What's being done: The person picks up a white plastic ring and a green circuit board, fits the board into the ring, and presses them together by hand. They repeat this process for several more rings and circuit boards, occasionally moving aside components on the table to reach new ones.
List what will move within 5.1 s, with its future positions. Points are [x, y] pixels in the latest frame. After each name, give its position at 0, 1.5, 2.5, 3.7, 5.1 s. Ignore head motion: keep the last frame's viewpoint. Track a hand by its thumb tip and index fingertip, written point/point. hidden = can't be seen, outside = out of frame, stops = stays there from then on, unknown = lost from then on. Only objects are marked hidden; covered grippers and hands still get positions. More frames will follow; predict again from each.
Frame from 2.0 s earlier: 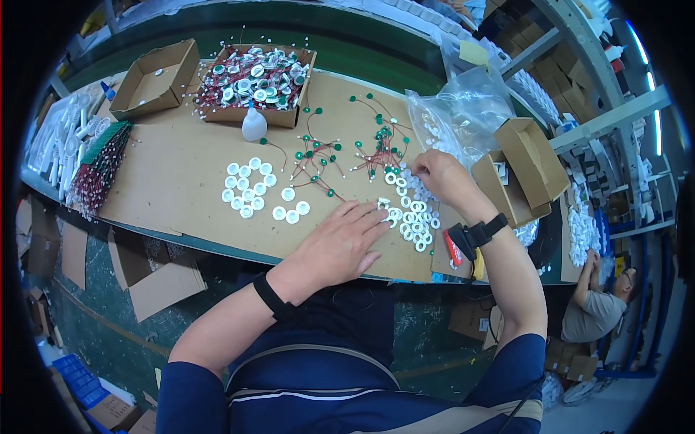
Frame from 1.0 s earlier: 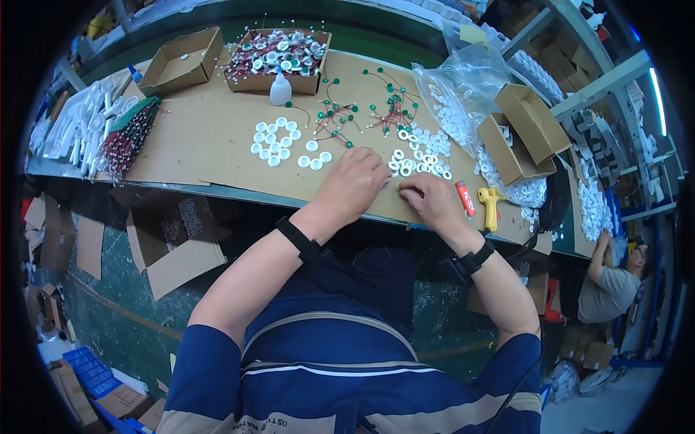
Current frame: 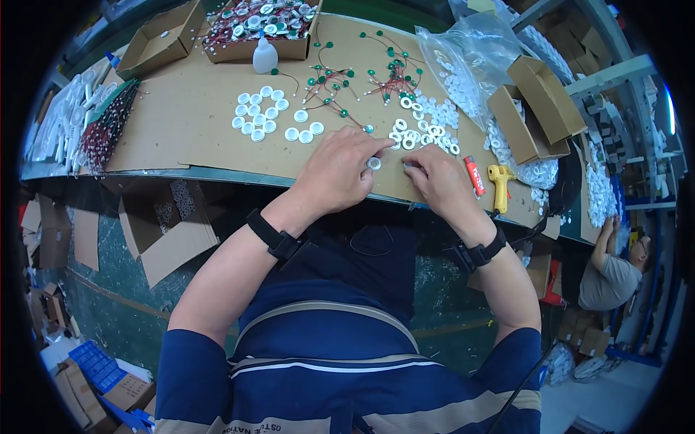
white plastic ring: [374, 164] [369, 159] hidden hidden [331, 135]
white plastic ring: hidden hidden [406, 144] [360, 174] [379, 179]
left hand: [365, 168]/[388, 143] [365, 163]/[381, 139] [388, 155]/[400, 140] [357, 170]/[363, 166] [376, 190]/[395, 159]
right hand: [408, 169]/[406, 158] [407, 151]/[399, 141] [441, 124]/[442, 117] [401, 176]/[402, 168] [394, 182]/[388, 171]

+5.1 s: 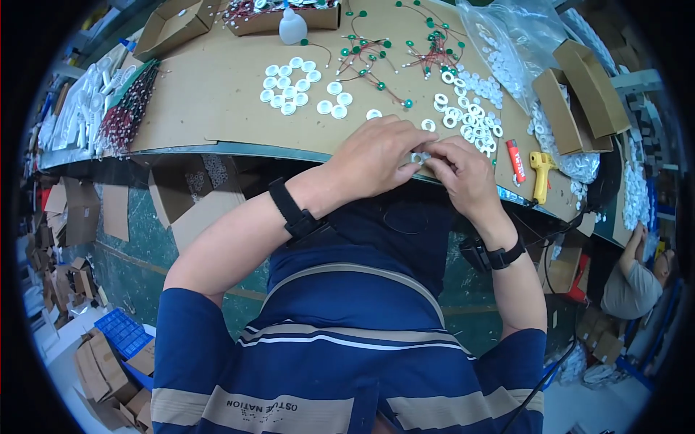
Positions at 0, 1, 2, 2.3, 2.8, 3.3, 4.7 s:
white plastic ring: [416, 158] [411, 160] [408, 162] [410, 160] [329, 86] stops
white plastic ring: [428, 126] [428, 126] [428, 126] [428, 126] [428, 126] hidden [409, 148]
left hand: [412, 169]/[434, 137] [408, 168]/[431, 136] [408, 166]/[431, 138] [409, 167]/[431, 137] [362, 133]/[374, 125] [421, 152]/[438, 138] [402, 153]/[421, 130]
right hand: [431, 161]/[425, 149] [425, 163]/[424, 151] [422, 170]/[416, 158] [424, 164]/[420, 154] [486, 109]/[485, 102] [470, 103]/[470, 96] [447, 164]/[447, 151]

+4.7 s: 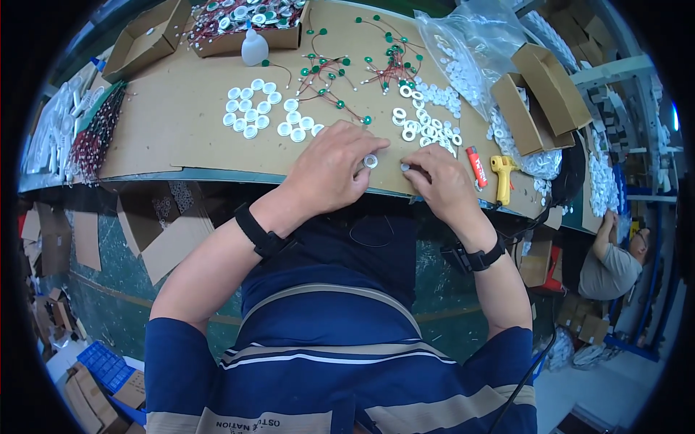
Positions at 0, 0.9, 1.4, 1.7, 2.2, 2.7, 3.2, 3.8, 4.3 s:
white plastic ring: [370, 162] [370, 162] [369, 160] [366, 163] [367, 161] [367, 160] [367, 158] [323, 120] [288, 92]
small translucent disc: [405, 167] [396, 165] [383, 162] hidden hidden hidden hidden hidden hidden
left hand: [364, 167]/[382, 143] [359, 167]/[380, 141] [359, 166]/[383, 138] [361, 168]/[386, 135] [363, 165]/[386, 136] [361, 167]/[386, 137] [367, 168]/[385, 137] [302, 126]/[310, 116] [394, 156]/[411, 144]
right hand: [409, 175]/[408, 162] [401, 177]/[398, 159] [386, 168]/[383, 155] [377, 169]/[374, 157] [378, 169]/[370, 156] [377, 168]/[371, 156] [386, 164]/[375, 155] [457, 120]/[456, 112] [453, 118]/[455, 113]

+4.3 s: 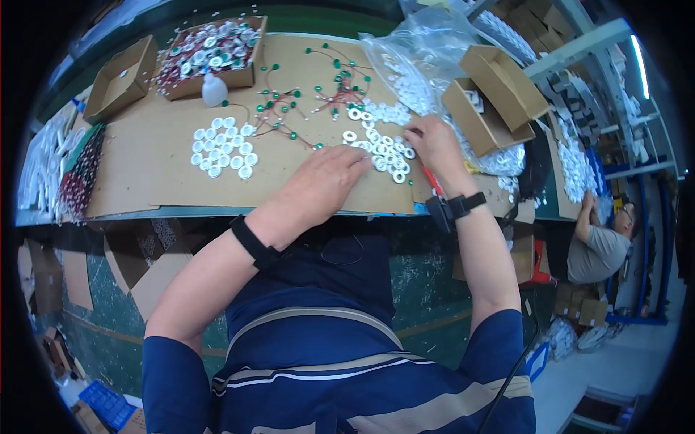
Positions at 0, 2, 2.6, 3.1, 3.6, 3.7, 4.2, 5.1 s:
small translucent disc: hidden [343, 183] [344, 186] [343, 186] [336, 182] [329, 180] [324, 180] hidden
left hand: [351, 178]/[366, 164] [317, 187]/[323, 170] [311, 186]/[318, 166] [315, 184]/[322, 172] [308, 189]/[327, 160] [309, 190]/[327, 159] stops
right hand: [408, 132]/[409, 127] [350, 190]/[344, 179] [348, 190]/[346, 180] [347, 190]/[345, 181] [341, 188]/[337, 177] [334, 186]/[329, 175] [328, 185]/[322, 172] [329, 188]/[321, 178]

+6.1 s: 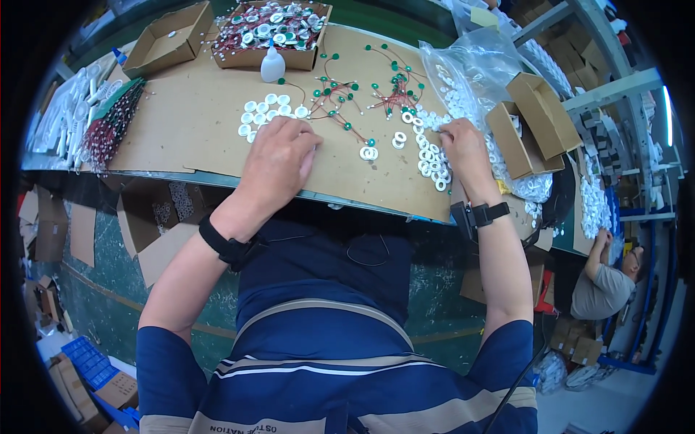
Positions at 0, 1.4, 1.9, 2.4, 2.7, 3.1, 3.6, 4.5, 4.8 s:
white plastic ring: [365, 153] [362, 164] [351, 170] [340, 178] [348, 179] [361, 180] stops
small translucent disc: hidden hidden [397, 183] [396, 182] [397, 183] [397, 183] [384, 181] [366, 181] hidden
left hand: [311, 155]/[317, 144] [361, 170]/[365, 158] [368, 194]/[376, 186] [346, 191]/[358, 168] [346, 187]/[352, 175] [361, 177]/[366, 168] [356, 190]/[370, 167] [354, 186]/[378, 158] [354, 186]/[377, 159]
right hand: [444, 133]/[441, 127] [394, 189]/[393, 180] [398, 189]/[394, 176] [400, 191]/[396, 174] [399, 189]/[396, 173] [399, 190]/[397, 175] [386, 187]/[384, 174] [367, 188]/[365, 176] [367, 188]/[365, 175]

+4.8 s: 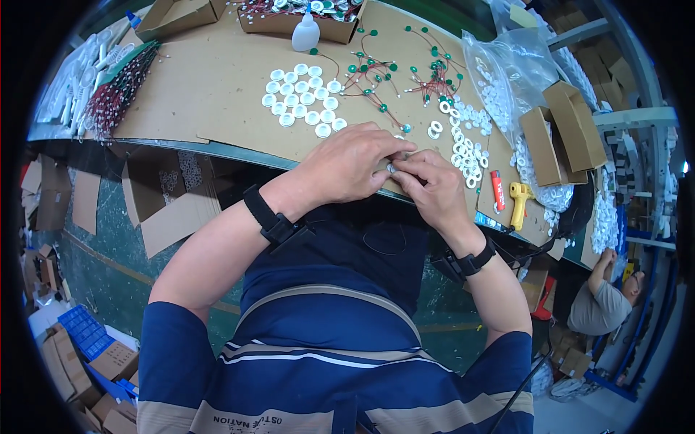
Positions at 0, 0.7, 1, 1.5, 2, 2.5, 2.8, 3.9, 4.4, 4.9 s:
white plastic ring: [391, 169] [393, 169] [392, 167] [391, 166] [392, 167] [395, 168] [351, 133] [336, 120] stops
white plastic ring: [400, 138] [400, 138] [400, 138] [400, 138] [400, 138] [400, 138] [400, 138] [393, 160] [398, 166] [400, 166]
left hand: [382, 173]/[410, 147] [382, 172]/[409, 147] [385, 172]/[409, 148] [387, 174]/[407, 151] [389, 174]/[406, 151] [388, 174]/[394, 162] [344, 138]/[348, 126] [394, 168]/[398, 154] [396, 174]/[403, 160] [398, 173]/[416, 153]
right hand: [395, 175]/[394, 162] [399, 176]/[399, 165] [402, 177]/[398, 169] [405, 179]/[396, 163] [402, 179]/[397, 168] [429, 170]/[428, 162] [486, 143]/[486, 138] [468, 149]/[466, 141] [438, 175]/[433, 165] [432, 177]/[431, 163]

